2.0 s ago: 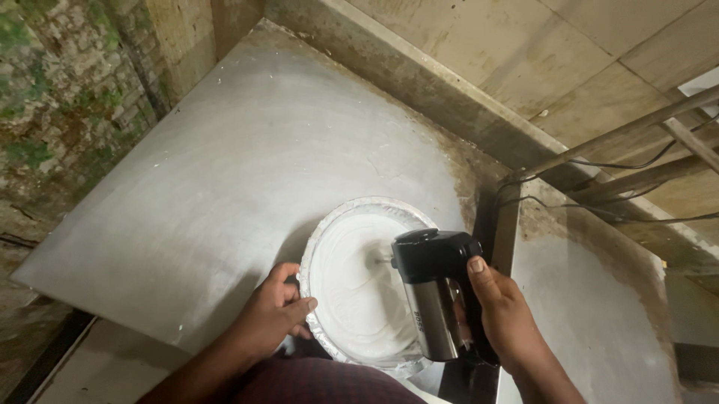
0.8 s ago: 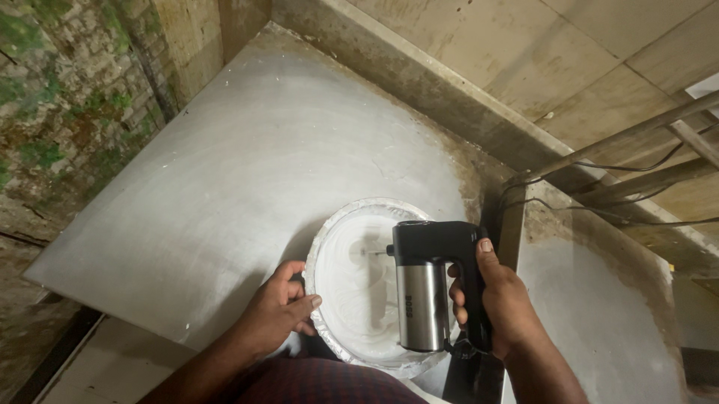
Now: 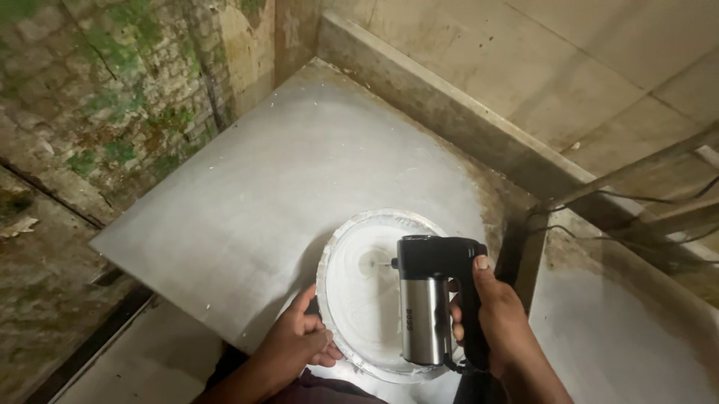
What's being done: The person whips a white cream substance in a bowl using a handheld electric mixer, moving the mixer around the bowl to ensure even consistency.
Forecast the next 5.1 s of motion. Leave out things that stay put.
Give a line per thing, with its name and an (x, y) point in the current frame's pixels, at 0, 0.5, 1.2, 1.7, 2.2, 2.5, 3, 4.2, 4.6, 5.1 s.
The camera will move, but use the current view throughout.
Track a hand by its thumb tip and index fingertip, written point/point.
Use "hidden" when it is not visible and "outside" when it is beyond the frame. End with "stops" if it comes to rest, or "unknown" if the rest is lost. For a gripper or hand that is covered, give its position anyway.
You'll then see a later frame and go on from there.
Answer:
black and silver electric hand mixer: (436, 293) (453, 292) (449, 307) (443, 319) (454, 349) (473, 336) (456, 305) (448, 315) (463, 336) (444, 322)
left hand: (329, 331)/(312, 289) (340, 303)/(341, 263) (345, 302)/(347, 266) (341, 300)/(343, 265) (338, 303)/(341, 277) stops
right hand: (479, 254)/(451, 291) (506, 255)/(474, 289) (507, 272)/(469, 306) (497, 279)/(460, 321) (505, 309)/(482, 365) (521, 296)/(496, 350) (516, 273)/(485, 304) (501, 274)/(468, 314) (513, 290)/(483, 345) (500, 279)/(466, 321)

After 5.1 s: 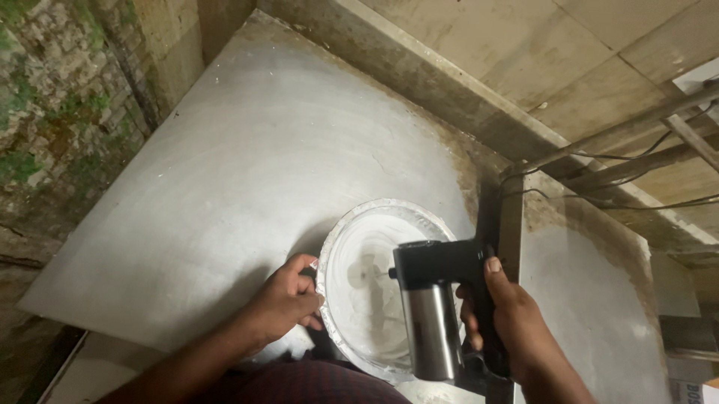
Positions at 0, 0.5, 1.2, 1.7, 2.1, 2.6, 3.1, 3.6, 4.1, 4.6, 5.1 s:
black and silver electric hand mixer: (439, 302) (447, 294) (434, 323) (445, 283) (463, 283) (474, 329) (444, 301) (440, 335) (460, 338) (438, 335) (431, 302)
right hand: (492, 255)/(460, 298) (498, 253)/(464, 291) (487, 284)/(451, 320) (504, 261)/(466, 290) (527, 259)/(486, 291) (528, 289)/(493, 335) (502, 267)/(468, 300) (485, 285)/(473, 350) (498, 302)/(482, 348) (485, 291)/(468, 342) (499, 270)/(458, 306)

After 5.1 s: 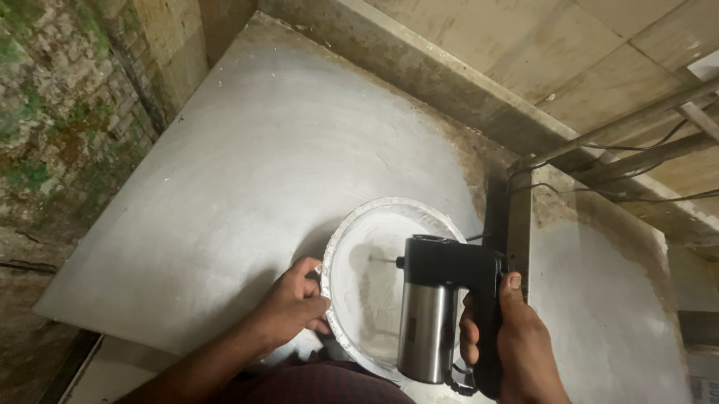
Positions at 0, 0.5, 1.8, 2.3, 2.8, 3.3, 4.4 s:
black and silver electric hand mixer: (443, 302) (454, 289) (434, 322) (453, 340) (458, 300) (442, 309) (441, 339)
right hand: (513, 269)/(471, 306) (531, 273)/(479, 293) (493, 284)/(456, 335) (500, 304)/(470, 327) (508, 265)/(479, 308) (499, 262)/(464, 308) (496, 303)/(464, 347)

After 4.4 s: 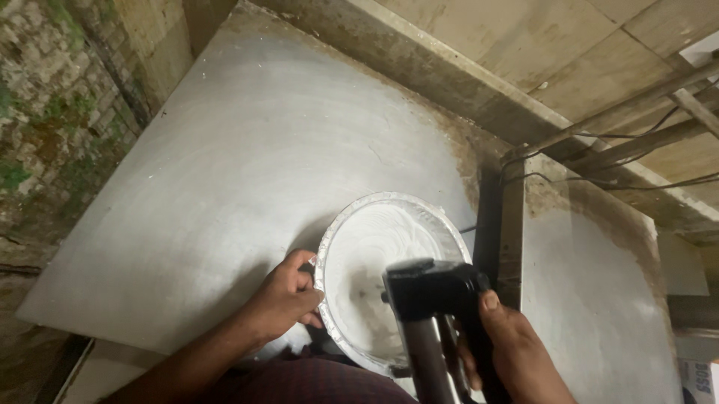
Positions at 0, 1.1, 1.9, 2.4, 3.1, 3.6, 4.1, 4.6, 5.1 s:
black and silver electric hand mixer: (436, 325) (491, 314) (431, 309) (454, 290) (440, 325) (465, 320) (444, 294) (443, 323) (452, 327)
right hand: (490, 288)/(459, 333) (550, 274)/(510, 315) (491, 274)/(455, 316) (522, 261)/(477, 294) (504, 282)/(476, 329) (504, 278)/(489, 334) (507, 253)/(468, 292) (487, 283)/(467, 342) (485, 306)/(463, 322)

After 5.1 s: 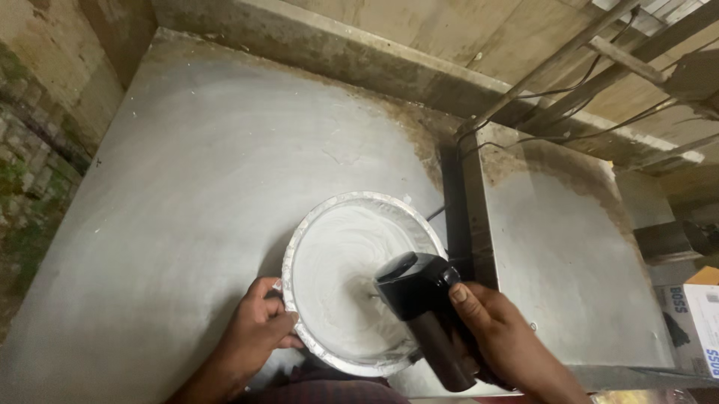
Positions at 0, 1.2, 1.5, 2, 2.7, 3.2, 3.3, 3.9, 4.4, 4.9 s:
black and silver electric hand mixer: (430, 312) (410, 299) (420, 316) (429, 285) (431, 296) (450, 297) (450, 296) (427, 285) (429, 260) (405, 238)
left hand: (298, 309)/(290, 285) (301, 301)/(291, 277) (299, 302)/(290, 281) (298, 305)/(292, 277) (292, 311)/(283, 283) (287, 306)/(275, 286) (284, 304)/(277, 290) (294, 311)/(281, 285) (283, 296)/(272, 276) (282, 303)/(270, 285)
right hand: (457, 285)/(441, 304) (441, 249)/(428, 302) (437, 286)/(431, 313) (459, 248)/(443, 288) (464, 242)/(444, 291) (490, 240)/(466, 289) (489, 238)/(464, 287) (460, 226)/(442, 276) (446, 208)/(446, 262) (404, 173)/(413, 229)

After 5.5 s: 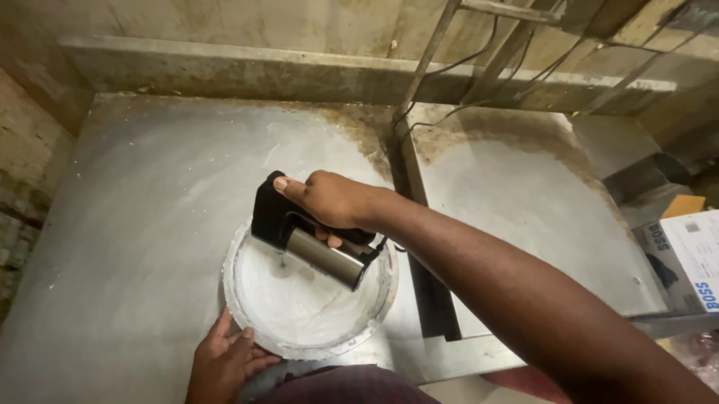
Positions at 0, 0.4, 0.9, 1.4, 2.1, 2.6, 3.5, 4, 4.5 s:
black and silver electric hand mixer: (306, 230) (311, 232) (311, 228) (322, 237) (330, 243) (337, 258) (338, 257) (340, 251) (332, 249)
right hand: (275, 180)/(312, 231) (280, 181)/(320, 233) (290, 178)/(316, 222) (302, 196)/(328, 234) (316, 205)/(331, 240) (331, 215)/(347, 256) (337, 213)/(357, 257) (336, 210)/(356, 252) (332, 207)/(337, 245)

